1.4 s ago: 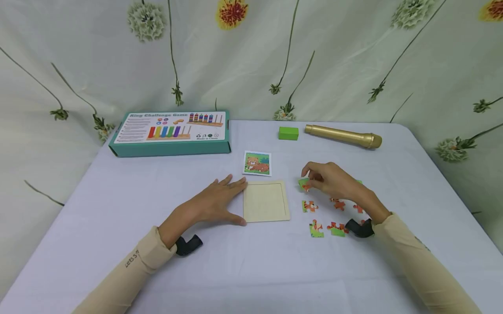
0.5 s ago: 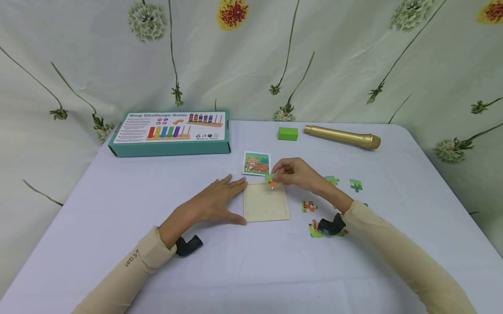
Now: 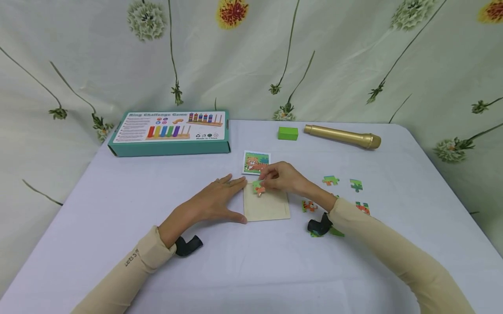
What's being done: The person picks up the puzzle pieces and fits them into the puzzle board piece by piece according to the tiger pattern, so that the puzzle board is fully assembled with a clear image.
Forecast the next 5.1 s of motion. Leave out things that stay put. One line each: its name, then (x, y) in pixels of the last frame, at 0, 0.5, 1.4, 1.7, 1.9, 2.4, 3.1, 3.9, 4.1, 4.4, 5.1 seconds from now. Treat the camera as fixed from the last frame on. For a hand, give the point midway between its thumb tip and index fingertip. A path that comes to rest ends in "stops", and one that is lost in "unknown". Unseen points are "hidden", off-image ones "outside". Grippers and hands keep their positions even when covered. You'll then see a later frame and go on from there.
right hand: (251, 183) (246, 184) (245, 185) (244, 185) (243, 187) (243, 190) (258, 178) (321, 173) (322, 178) stops

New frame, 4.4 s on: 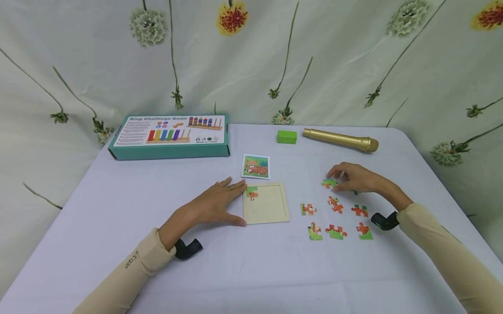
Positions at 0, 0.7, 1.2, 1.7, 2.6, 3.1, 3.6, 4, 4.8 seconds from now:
green and orange edge puzzle piece: (330, 183) (329, 184) (329, 183) (326, 176) (306, 169) (294, 178) (280, 186) (273, 186) (264, 189)
right hand: (321, 184) (321, 184) (320, 183) (316, 178) (298, 169) (288, 177) (276, 183) (269, 185) (259, 187)

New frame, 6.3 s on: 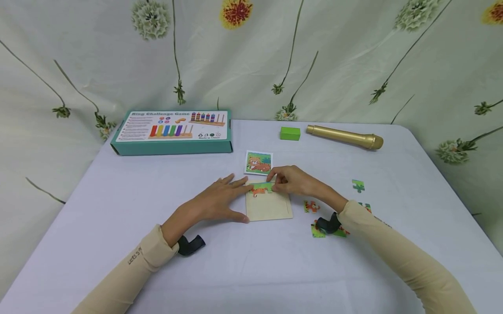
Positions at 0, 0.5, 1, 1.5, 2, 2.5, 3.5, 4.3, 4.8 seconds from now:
right hand: (259, 185) (259, 186) (265, 185) (298, 176) (330, 175) (345, 181) (348, 186) (345, 183) (345, 181)

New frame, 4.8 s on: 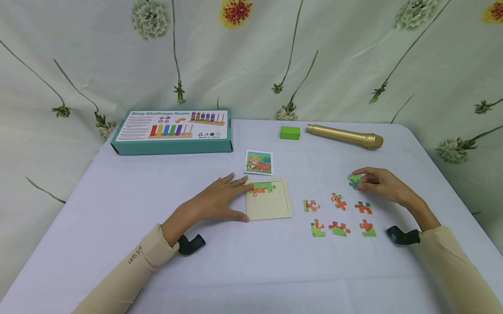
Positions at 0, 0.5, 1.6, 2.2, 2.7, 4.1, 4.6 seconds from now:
green and teal corner puzzle piece: (354, 181) (346, 179) (307, 177) (291, 178) (282, 184) (278, 187) (278, 187)
right hand: (345, 180) (337, 179) (298, 177) (282, 178) (274, 183) (268, 187) (269, 187)

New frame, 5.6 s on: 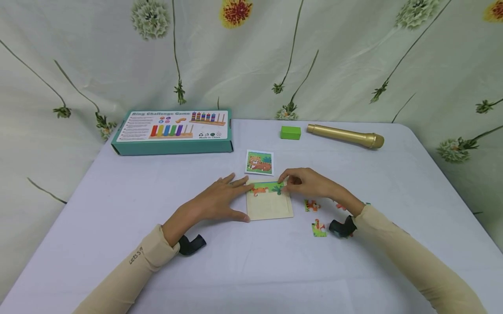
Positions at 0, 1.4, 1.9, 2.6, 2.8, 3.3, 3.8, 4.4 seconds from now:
tiger face puzzle piece: (312, 206) (312, 205) (309, 205) (310, 204) (310, 202) (310, 201) (303, 199) (287, 192)
right hand: (271, 186) (300, 205) (300, 205) (302, 204) (303, 202) (303, 200) (297, 196) (281, 191)

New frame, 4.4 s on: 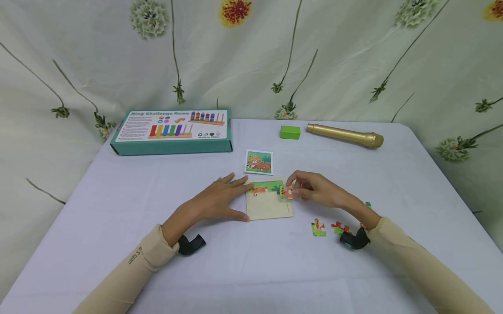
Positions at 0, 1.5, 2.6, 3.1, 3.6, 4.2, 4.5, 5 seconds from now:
tiger face puzzle piece: (287, 192) (258, 197) stops
right hand: (280, 191) (251, 195) stops

